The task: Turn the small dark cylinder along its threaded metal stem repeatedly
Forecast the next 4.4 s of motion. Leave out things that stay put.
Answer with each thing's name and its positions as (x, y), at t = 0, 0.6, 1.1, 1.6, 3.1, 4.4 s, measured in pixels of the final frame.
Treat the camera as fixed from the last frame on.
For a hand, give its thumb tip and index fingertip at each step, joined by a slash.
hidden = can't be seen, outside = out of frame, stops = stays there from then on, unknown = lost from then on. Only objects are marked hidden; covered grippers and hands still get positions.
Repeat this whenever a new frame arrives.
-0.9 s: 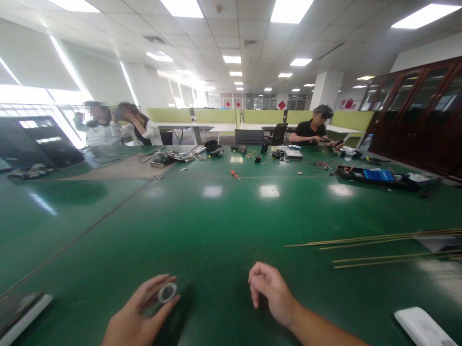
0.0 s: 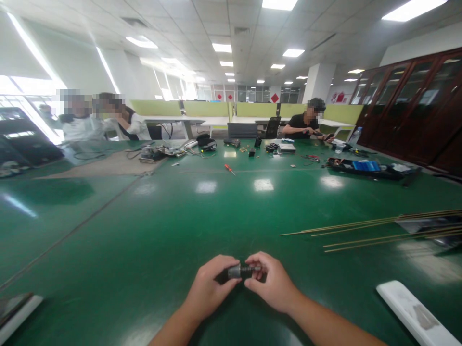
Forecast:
right hand: (249, 284)/(245, 267) (247, 277)/(245, 274) (248, 277)/(246, 275) (250, 276)/(249, 275) (252, 276)/(250, 274) (253, 269)/(252, 267)

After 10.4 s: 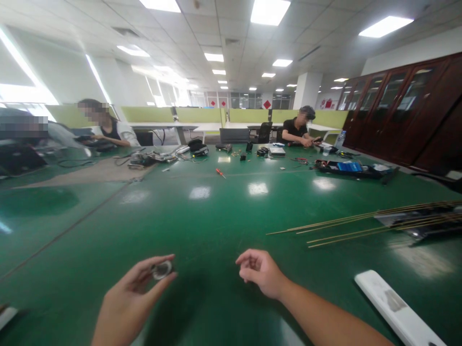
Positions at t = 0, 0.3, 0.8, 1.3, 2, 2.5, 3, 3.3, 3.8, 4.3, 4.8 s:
threaded metal stem with dark cylinder and silver end: hidden (227, 261) (229, 275) (230, 277) (230, 276) (230, 276) (230, 276) (229, 275) (229, 274) (227, 271) (226, 270)
right hand: (239, 276)/(237, 267) (248, 275)/(240, 259) (243, 285)/(236, 264) (238, 288)/(234, 276) (236, 282)/(233, 277) (237, 281)/(235, 278) (238, 280)/(237, 278) (239, 278)/(238, 277) (240, 277)/(239, 275) (239, 274)/(240, 272) (241, 272)/(241, 271)

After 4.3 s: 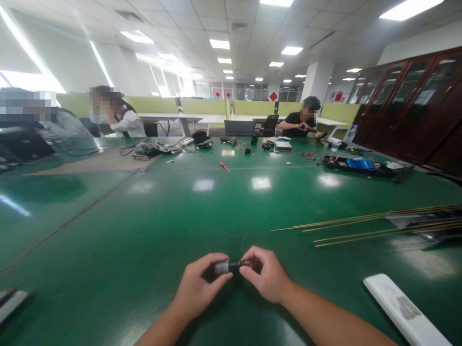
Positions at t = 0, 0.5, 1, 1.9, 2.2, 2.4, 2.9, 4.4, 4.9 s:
threaded metal stem with dark cylinder and silver end: (230, 266) (229, 265) (229, 264) (228, 264) (228, 263) (228, 263) (227, 263) (198, 245) (150, 269)
left hand: (228, 273)/(226, 261) (227, 272)/(226, 260) (226, 271)/(225, 259) (226, 271)/(225, 260) (224, 271)/(224, 260) (224, 271)/(224, 259) (225, 271)/(224, 259) (202, 251)/(197, 239) unknown
right hand: (242, 270)/(244, 268) (244, 268)/(245, 267) (245, 267)/(246, 266) (247, 266)/(248, 264) (248, 265)/(248, 264) (247, 265)/(248, 264) (248, 265)/(249, 265) (262, 245)/(265, 266) (255, 248)/(260, 269)

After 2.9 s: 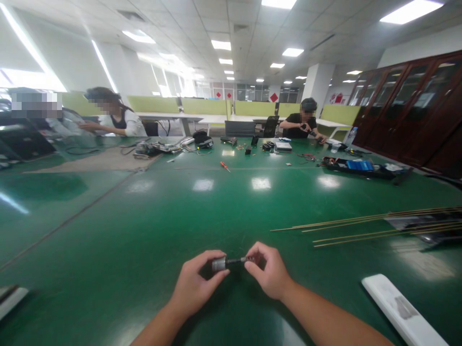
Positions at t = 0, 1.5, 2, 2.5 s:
threaded metal stem with dark cylinder and silver end: (227, 262) (199, 244) (152, 267) (58, 313)
left hand: (225, 271)/(224, 259) (203, 250)/(198, 238) unknown
right hand: (248, 264)/(249, 264) (262, 244)/(264, 266) (255, 247)/(260, 269) (250, 260)/(247, 267)

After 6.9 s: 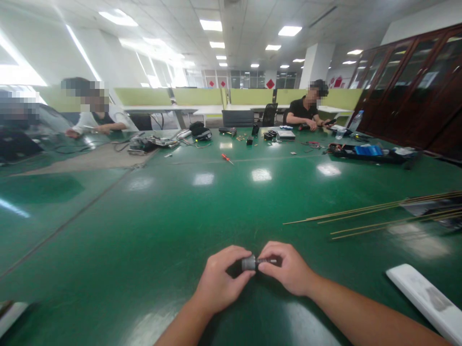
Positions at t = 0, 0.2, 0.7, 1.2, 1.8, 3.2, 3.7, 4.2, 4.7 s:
threaded metal stem with dark cylinder and silver end: (255, 262) (253, 262) (252, 261) (252, 260) (252, 259) (248, 257) stops
left hand: (250, 269)/(251, 257) (249, 269)/(250, 257) (247, 268)/(248, 255) (246, 268)/(248, 255) (246, 268)/(248, 254) (242, 265)/(244, 253) stops

